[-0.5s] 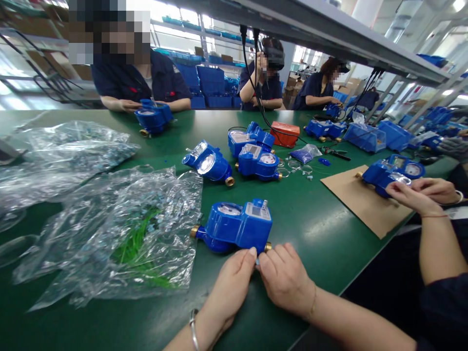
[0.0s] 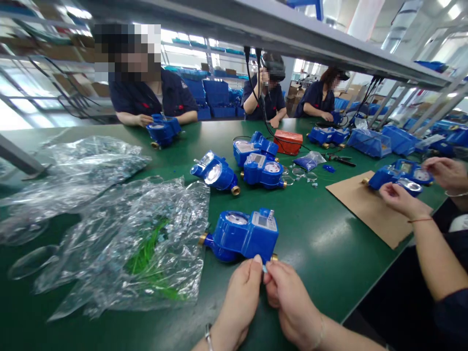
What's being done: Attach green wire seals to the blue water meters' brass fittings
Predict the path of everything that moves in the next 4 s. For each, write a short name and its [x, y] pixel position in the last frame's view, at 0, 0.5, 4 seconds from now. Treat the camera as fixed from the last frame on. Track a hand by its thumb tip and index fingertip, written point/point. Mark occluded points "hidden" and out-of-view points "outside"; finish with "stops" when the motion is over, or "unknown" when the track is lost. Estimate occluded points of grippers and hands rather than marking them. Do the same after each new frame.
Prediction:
blue water meter: [243, 236] [243, 243] outside
right hand: [269, 266]/[269, 285] [283, 237]/[275, 235] outside

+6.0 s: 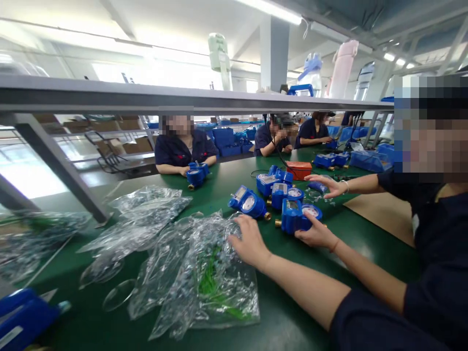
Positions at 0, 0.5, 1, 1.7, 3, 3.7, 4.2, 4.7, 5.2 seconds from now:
blue water meter: [249, 204] [247, 199] [252, 241] [272, 296] [262, 288] stops
clear plastic bag of green wire seals: [208, 273] [202, 267] [173, 256] [180, 264] stops
right hand: [231, 239]/[234, 221] [249, 215]/[246, 200] [260, 265]/[256, 237] unknown

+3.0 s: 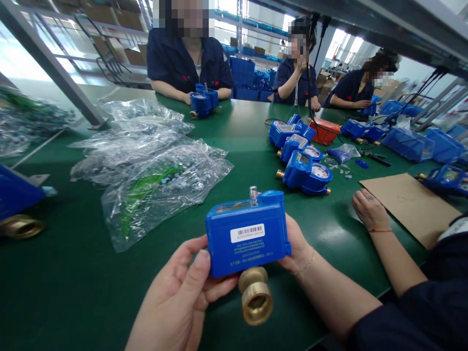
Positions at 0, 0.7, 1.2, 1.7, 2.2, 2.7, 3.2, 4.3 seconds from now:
blue water meter: [247, 237] [248, 237] [248, 237] [248, 236] [249, 238] [259, 243] [232, 224] [235, 216]
left hand: [214, 249]/[217, 237] [215, 248]/[218, 237] [216, 248]/[218, 238] [216, 248]/[220, 239] [214, 250]/[218, 242] [209, 261]/[217, 250] [191, 224]/[198, 223] [241, 350]/[243, 340]
right hand: [338, 200]/[351, 200] [269, 199]/[246, 208] [270, 200]/[248, 210] [271, 201]/[251, 211] [269, 203]/[253, 212] [270, 208]/[263, 191] [246, 194]/[242, 178] [267, 273]/[253, 280]

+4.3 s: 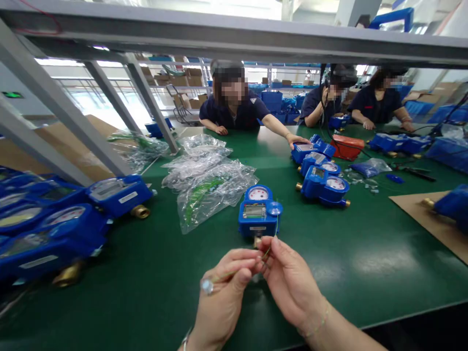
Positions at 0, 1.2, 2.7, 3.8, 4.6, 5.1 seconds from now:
green wire seal with pale blue lock: [265, 255] [284, 233] [280, 242] [291, 248] [288, 251] [285, 252]
left hand: [256, 275]/[257, 268] [282, 235]/[282, 232] [284, 288]/[288, 290] [281, 255]/[288, 257] [280, 257]/[287, 259] [286, 255]/[290, 249]
right hand: [275, 240]/[266, 243] [293, 227]/[293, 233] [300, 241]/[296, 235] [295, 256]/[298, 234] [287, 261]/[292, 237] [284, 271]/[298, 230]

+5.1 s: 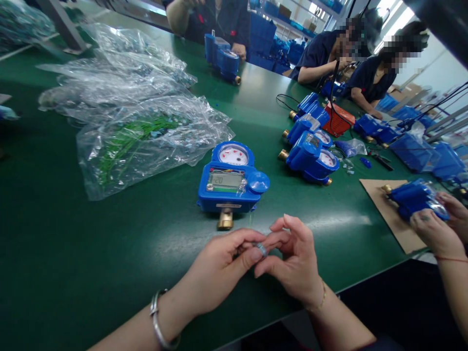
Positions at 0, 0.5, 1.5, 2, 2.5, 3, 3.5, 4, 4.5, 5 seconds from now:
green wire seal with pale blue lock: [261, 250] [260, 247] [264, 248] [265, 252] [266, 250] [265, 244] [261, 240] [260, 237] [258, 235] [257, 232]
left hand: [261, 252]/[267, 243] [258, 246]/[265, 247] [255, 245]/[257, 241] [261, 247]/[262, 267] [266, 239]/[264, 264] [267, 234]/[266, 257] [261, 231]/[261, 252] [260, 227]/[260, 248] [258, 224]/[258, 246] [256, 221]/[256, 242]
right hand: [257, 277]/[286, 222] [263, 260]/[256, 255] [268, 254]/[263, 261] [265, 257]/[262, 273] [266, 251]/[262, 270] [267, 240]/[262, 258] [262, 242]/[258, 249] [260, 241]/[256, 242] [259, 239]/[256, 243] [256, 237]/[256, 240]

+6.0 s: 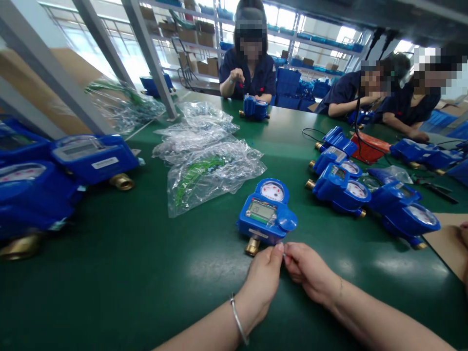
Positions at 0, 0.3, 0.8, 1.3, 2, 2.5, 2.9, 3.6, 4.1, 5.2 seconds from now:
blue water meter: [266, 213] [266, 213] [260, 212] [269, 205] [268, 218] [277, 207] [287, 204] [281, 202] [281, 203] [279, 200]
green wire seal with pale blue lock: hidden hidden hidden hidden [275, 318] [313, 239] [313, 226] [293, 218] [293, 220] [297, 246]
right hand: [283, 251]/[289, 261] [283, 249]/[288, 260] [264, 243]/[268, 219] [280, 229]/[285, 204] [328, 251]/[314, 253] [332, 257]/[326, 252] [324, 228]/[322, 230] [302, 215]/[304, 218] [300, 217]/[302, 220] [311, 240]/[301, 241]

